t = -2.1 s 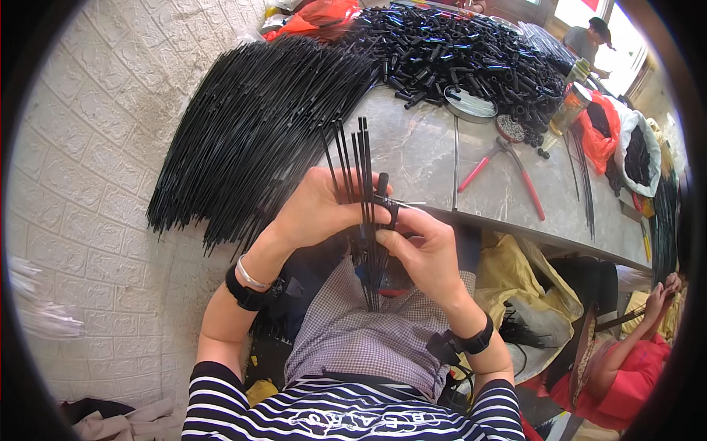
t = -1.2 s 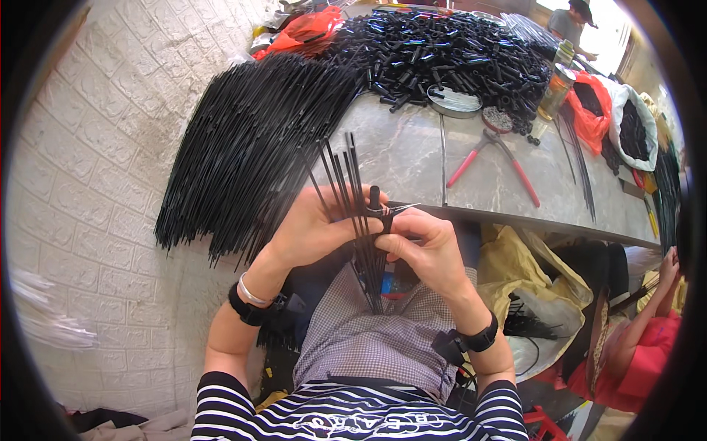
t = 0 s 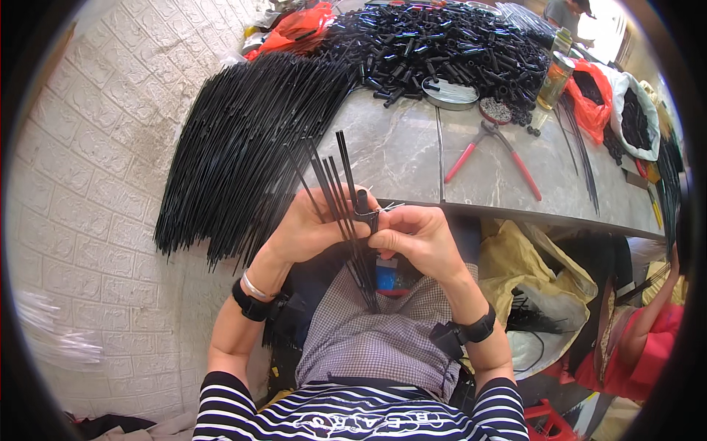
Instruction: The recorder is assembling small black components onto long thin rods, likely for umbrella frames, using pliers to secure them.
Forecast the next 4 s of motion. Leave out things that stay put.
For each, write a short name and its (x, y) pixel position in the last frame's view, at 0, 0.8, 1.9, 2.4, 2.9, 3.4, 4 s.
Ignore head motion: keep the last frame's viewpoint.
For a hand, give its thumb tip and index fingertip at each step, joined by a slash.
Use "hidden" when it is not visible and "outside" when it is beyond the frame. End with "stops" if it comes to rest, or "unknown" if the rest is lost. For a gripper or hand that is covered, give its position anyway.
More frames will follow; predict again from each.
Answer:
bundle of black umbrella ribs with wired hub: (355, 227) (351, 231) (359, 211) (364, 212) (374, 215) stops
left hand: (365, 233)/(372, 204) (355, 236)/(371, 199) (345, 190)/(372, 182) (361, 196)/(391, 184) (371, 205)/(398, 195) (372, 207)/(399, 191) (372, 201)/(403, 193)
right hand: (372, 238)/(372, 233) (369, 243)/(375, 238) (368, 234)/(368, 219) (370, 243)/(364, 261) (389, 230)/(392, 193) (383, 235)/(383, 198) (385, 224)/(386, 206)

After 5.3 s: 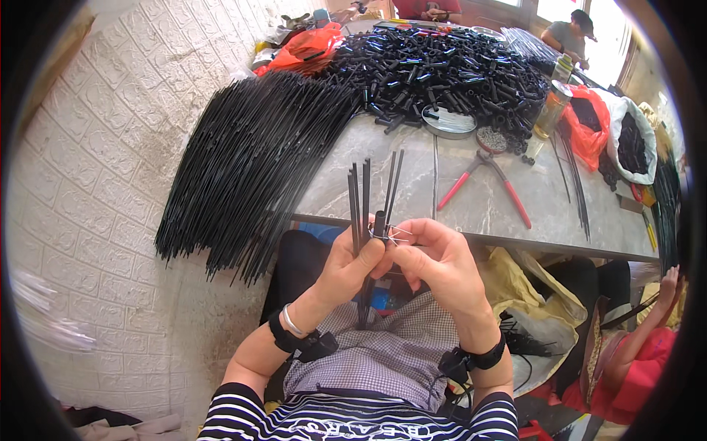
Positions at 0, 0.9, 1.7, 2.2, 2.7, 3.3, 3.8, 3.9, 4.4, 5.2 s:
bundle of black umbrella ribs with wired hub: (367, 239) (343, 217) (336, 203) (336, 221) (353, 234) (352, 232) (354, 231) (356, 234) (362, 235) (363, 240)
red-handled pincer pliers: (484, 183) (484, 183) (405, 257) (386, 276) (396, 286) (398, 286) (398, 285) (399, 284) (402, 286) (407, 285)
left hand: (378, 240)/(391, 237) (347, 226)/(374, 216) (319, 205)/(366, 206) (313, 229)/(371, 215) (333, 244)/(382, 232) (336, 241)/(382, 225) (338, 239)/(380, 237) (341, 240)/(381, 237) (339, 242)/(388, 241) (350, 248)/(393, 240)
right hand: (397, 248)/(394, 234) (448, 186)/(492, 166) (445, 283)/(423, 270) (429, 295)/(399, 299) (418, 332)/(425, 322) (422, 343)/(417, 323) (420, 331)/(415, 315) (421, 339)/(414, 328) (426, 323)/(415, 321) (417, 311)/(417, 283)

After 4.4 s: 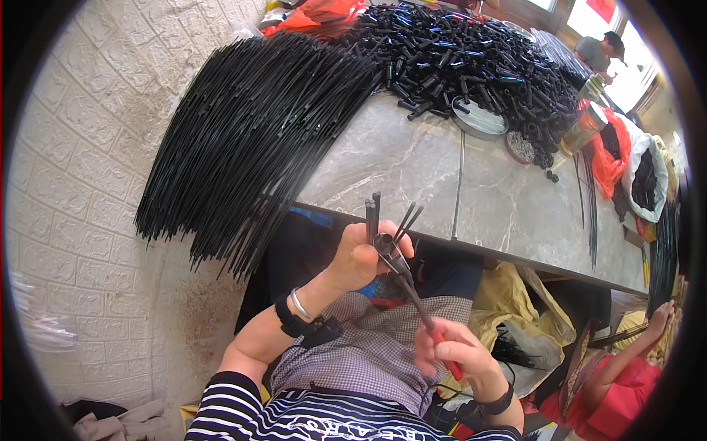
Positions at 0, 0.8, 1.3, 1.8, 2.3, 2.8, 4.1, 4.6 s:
bundle of black umbrella ribs with wired hub: (380, 246) (380, 251) (378, 247) (372, 226) (411, 266) (407, 230) (400, 213) (386, 208)
red-handled pincer pliers: (421, 310) (422, 305) (424, 313) (444, 270) (489, 226) stops
left hand: (357, 258)/(405, 250) (369, 266)/(409, 248) (361, 252)/(410, 246) (363, 229)/(400, 200) (372, 259)/(462, 271) (411, 239)/(396, 172) (397, 228)/(390, 211) (386, 222)/(379, 205)
right hand: (435, 343)/(423, 338) (424, 326)/(428, 297) (433, 340)/(424, 330) (450, 297)/(456, 269) (398, 316)/(402, 280) (388, 283)/(385, 276) (475, 134)/(467, 123) (419, 122)/(413, 119)

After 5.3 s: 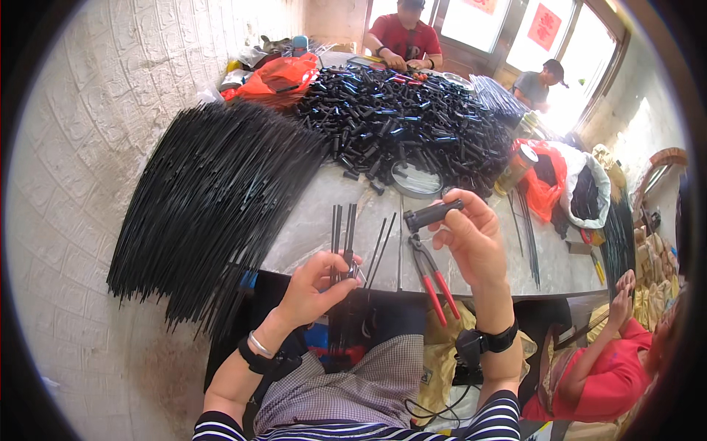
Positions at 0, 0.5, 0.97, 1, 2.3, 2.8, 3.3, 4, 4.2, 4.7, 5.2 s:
bundle of black umbrella ribs with wired hub: (348, 278) (339, 278) (340, 278) (340, 278) (349, 279) (339, 289) (347, 293) (347, 293) (345, 292) (340, 293) (342, 303)
black plastic tube cap: (432, 215) (391, 246) (351, 248) (352, 247) (358, 247) (347, 252) (350, 260) (352, 253) (351, 251) (341, 254) (332, 274)
left hand: (348, 283)/(341, 270) (348, 282)/(340, 261) (351, 281)/(338, 239) (352, 281)/(340, 240) (349, 275)/(347, 247) (337, 283)/(341, 253) (343, 287)/(358, 264) (347, 282)/(355, 260) (345, 280)/(353, 257) (341, 287)/(345, 260) (341, 311)/(342, 278)
right hand: (453, 212)/(445, 194) (396, 239)/(402, 226) (345, 236)/(372, 235) (347, 235)/(372, 235) (355, 289)/(357, 263) (347, 291)/(356, 284) (360, 293)/(362, 285) (358, 289)/(361, 283) (355, 289)/(361, 282) (344, 293)/(353, 277) (347, 297)/(361, 267)

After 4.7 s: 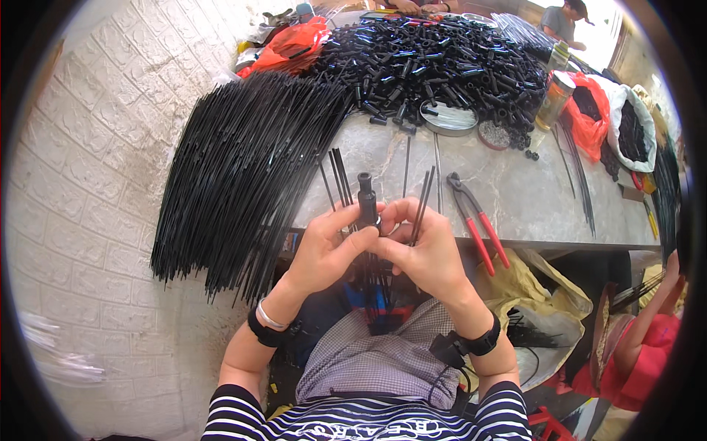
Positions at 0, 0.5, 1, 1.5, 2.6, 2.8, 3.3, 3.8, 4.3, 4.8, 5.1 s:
bundle of black umbrella ribs with wired hub: (370, 243) (372, 253) (393, 255) (402, 254) (404, 251) (406, 249) (400, 250) (395, 251) (363, 254) (365, 255) (359, 252)
black plastic tube cap: (367, 200) (358, 222) (375, 229) (378, 207) (379, 201) (372, 207) (365, 203) (355, 201) (366, 196) stops
left hand: (370, 235)/(374, 206) (368, 261)/(371, 225) (384, 274)/(387, 228) (375, 240)/(375, 200) (378, 235)/(377, 202) (369, 236)/(374, 208) (364, 232)/(371, 207) (361, 229)/(366, 200) (358, 223)/(372, 203) (358, 225)/(379, 207) (359, 250)/(380, 207)
right hand: (372, 241)/(382, 223) (378, 247)/(390, 211) (388, 267)/(372, 252) (378, 256)/(388, 237) (391, 242)/(396, 233) (385, 241)/(395, 235) (383, 242)/(389, 235) (370, 245)/(385, 232) (378, 250)/(373, 246) (376, 235)/(394, 234) (372, 233)/(390, 227)

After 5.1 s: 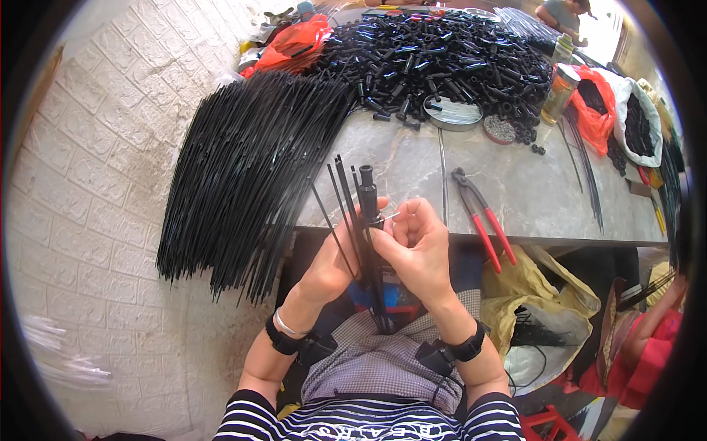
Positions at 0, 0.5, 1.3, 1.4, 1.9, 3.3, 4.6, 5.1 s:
bundle of black umbrella ribs with wired hub: (362, 249) (361, 246) (362, 248) (355, 242) (315, 250) (326, 235) (361, 230) (352, 231)
red-handled pincer pliers: (479, 214) (479, 214) (479, 214) (479, 214) (479, 214) (479, 214) (481, 211) (427, 255)
black plastic tube cap: (369, 195) (368, 198) (372, 206) (359, 198) (310, 213) (336, 211) (373, 207) (365, 204)
left hand: (360, 247)/(383, 203) (362, 221)/(384, 202) (354, 228)/(391, 220) (352, 227)/(383, 204) (302, 246)/(334, 195) (319, 239)/(363, 196) (371, 219)/(386, 227) (362, 213)/(386, 213)
right hand: (375, 230)/(394, 223) (378, 234)/(378, 221) (377, 245)/(377, 219) (392, 238)/(397, 211) (400, 250)/(398, 234) (365, 247)/(368, 219) (489, 245)/(490, 227) (450, 271)/(441, 240)

